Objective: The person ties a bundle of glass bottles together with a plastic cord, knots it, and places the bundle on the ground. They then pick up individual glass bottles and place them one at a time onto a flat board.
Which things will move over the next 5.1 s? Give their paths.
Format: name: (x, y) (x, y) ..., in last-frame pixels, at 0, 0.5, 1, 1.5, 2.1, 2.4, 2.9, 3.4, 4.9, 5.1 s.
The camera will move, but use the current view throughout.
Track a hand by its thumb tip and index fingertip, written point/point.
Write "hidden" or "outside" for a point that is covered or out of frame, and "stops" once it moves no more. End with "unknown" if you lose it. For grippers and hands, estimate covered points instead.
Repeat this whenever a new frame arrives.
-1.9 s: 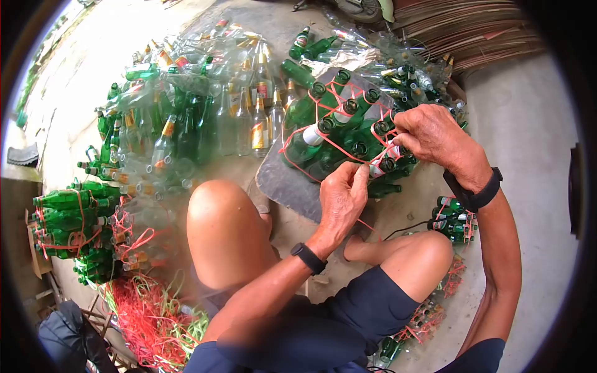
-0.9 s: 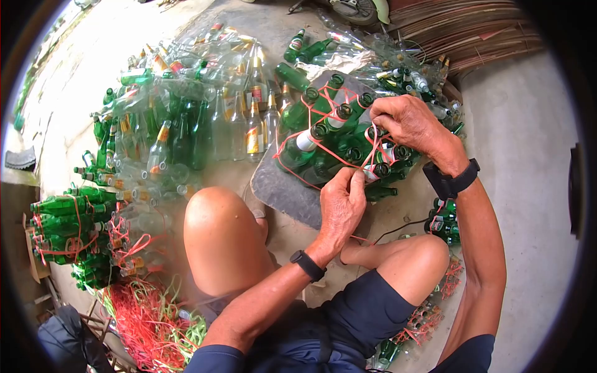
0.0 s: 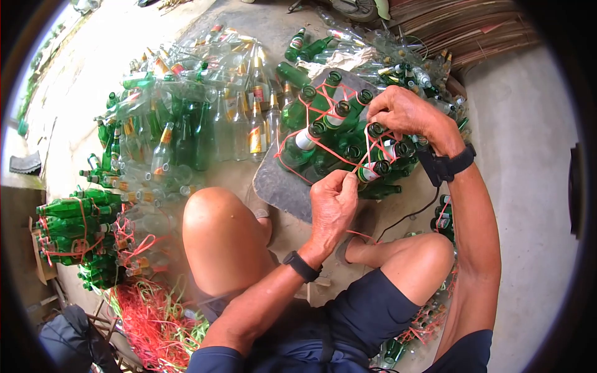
red plastic cord: (364, 159) (360, 158) (355, 158) (354, 158) (369, 154) (367, 153) (348, 153) (345, 154) (349, 159) (348, 160)
left hand: (351, 175)/(356, 184) (347, 173)/(353, 176) (342, 171)/(342, 170) (340, 172)/(337, 170) (355, 150)/(350, 154) (362, 138)/(356, 140) (340, 131)/(333, 130) (328, 140)/(323, 141) (341, 167)/(339, 158) (340, 168)/(339, 159)
right hand: (377, 122)/(375, 125) (370, 168)/(381, 130) (368, 168)/(380, 132) (368, 166)/(382, 137) (375, 163)/(385, 148) (370, 163)/(383, 134) (368, 164)/(383, 134) (375, 161)/(385, 149) (373, 164)/(387, 151) (369, 160)/(384, 148)

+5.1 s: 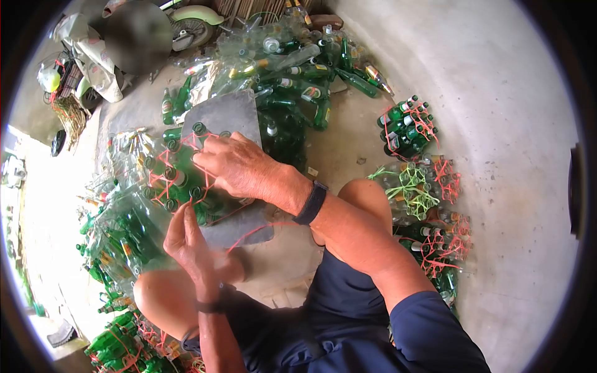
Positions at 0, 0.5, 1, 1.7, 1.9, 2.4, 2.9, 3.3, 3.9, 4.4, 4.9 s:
left hand: (188, 209)/(188, 201) (191, 211)/(194, 207) (194, 205)/(201, 205) (203, 201)/(214, 205) (201, 202)/(216, 208) (197, 202)/(214, 210) (196, 202)/(210, 210) (195, 204)/(209, 209) (195, 204)/(207, 205) (197, 207)/(210, 207) (196, 218)/(208, 221)
right hand: (212, 180)/(208, 165) (218, 184)/(197, 162) (201, 183)/(186, 179) (201, 195)/(199, 200) (200, 194)/(201, 199) (189, 188)/(190, 185) (183, 160)/(187, 152) (168, 158)/(171, 148) (161, 158)/(166, 153) (166, 163)/(170, 161) (175, 162)/(174, 165)

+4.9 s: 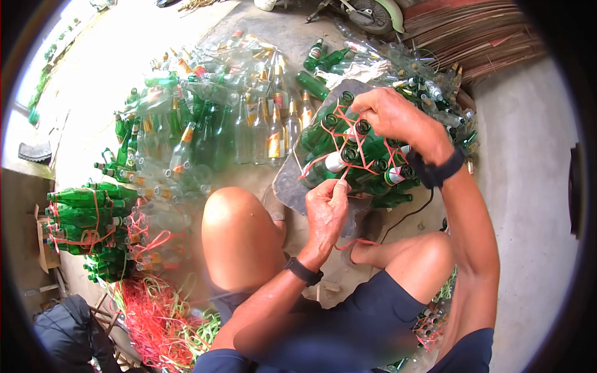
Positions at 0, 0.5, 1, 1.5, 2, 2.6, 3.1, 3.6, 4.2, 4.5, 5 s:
red plastic cord: (360, 159) (355, 166) (354, 163) (355, 160) (352, 167) (358, 169) (363, 152) (364, 153) (368, 163) (371, 158) (365, 145)
left hand: (343, 181)/(348, 191) (342, 182)/(348, 193) (342, 187)/(347, 194) (340, 192)/(343, 198) (340, 199)/(345, 205) (342, 166)/(349, 155) (350, 160)/(356, 151) (353, 158)/(355, 155) (352, 156)/(357, 154) (355, 154)/(355, 155) (355, 150)/(353, 151)
right hand: (368, 122)/(358, 121) (371, 168)/(376, 163) (365, 165)/(372, 166) (363, 167)/(373, 165) (340, 182)/(340, 186) (352, 173)/(351, 176) (366, 157)/(368, 161) (368, 153)/(367, 157) (377, 172)/(378, 176) (382, 167)/(381, 173) (373, 133)/(371, 138)

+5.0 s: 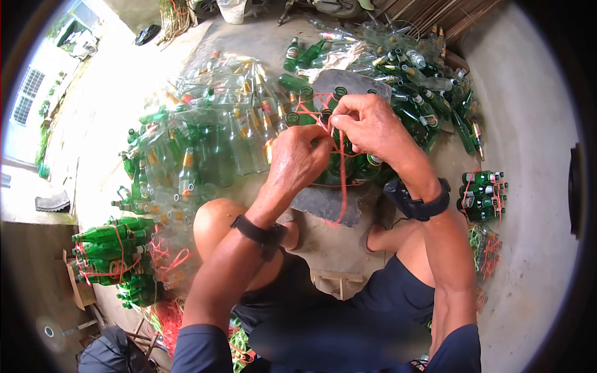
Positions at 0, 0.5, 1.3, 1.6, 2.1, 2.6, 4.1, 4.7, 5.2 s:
red plastic cord: (334, 132) (334, 135) (335, 145) (335, 144) (332, 141) (332, 142) (327, 131) (331, 134) (333, 143)
right hand: (337, 119)/(338, 124) (346, 122)/(345, 121) (341, 139)/(340, 137) (338, 139)/(333, 131) (337, 137)/(331, 119) (339, 134)/(335, 120) (331, 141)/(334, 143) (328, 140)/(338, 143) (338, 159)/(339, 157)

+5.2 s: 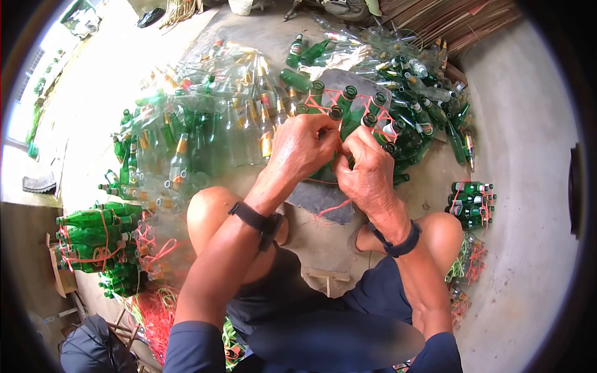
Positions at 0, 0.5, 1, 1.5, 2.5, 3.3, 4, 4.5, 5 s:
red plastic cord: (340, 138) (339, 149) stops
left hand: (332, 131)/(329, 134) (334, 137)/(332, 138) (335, 140)/(329, 139) (336, 140)/(327, 140) (334, 141)/(332, 138) (340, 139)/(331, 136) (333, 128)/(329, 125) (326, 120)/(322, 116) (325, 120)/(324, 115)
right hand: (344, 155)/(346, 153) (339, 178)/(342, 179) (338, 191)/(339, 191) (329, 190)/(332, 192) (329, 189)/(334, 194) (325, 189)/(328, 192) (356, 194)/(370, 197) (414, 111)/(408, 104) (450, 118)/(438, 100)

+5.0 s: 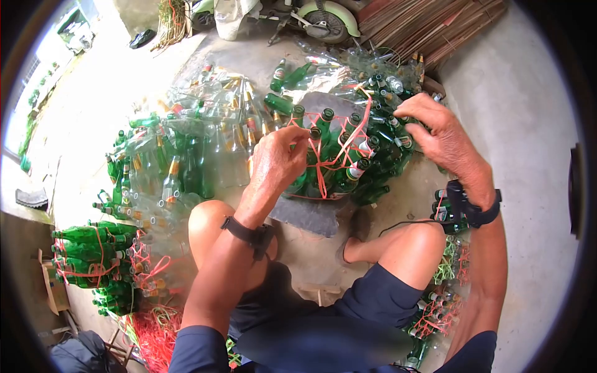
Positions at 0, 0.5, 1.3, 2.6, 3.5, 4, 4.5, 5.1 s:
left hand: (304, 139)/(304, 135) (306, 141)/(307, 136) (313, 135)/(315, 132) (275, 121)/(280, 110) (288, 136)/(297, 123) (284, 136)/(290, 125) (286, 134)/(289, 123) (295, 132)/(296, 126)
right hand: (415, 127)/(402, 112) (445, 158)/(442, 151) (389, 142)/(385, 132) (357, 161)/(344, 148) (343, 144)/(313, 128) (352, 145)/(338, 119) (352, 163)/(312, 128) (340, 171)/(303, 134)

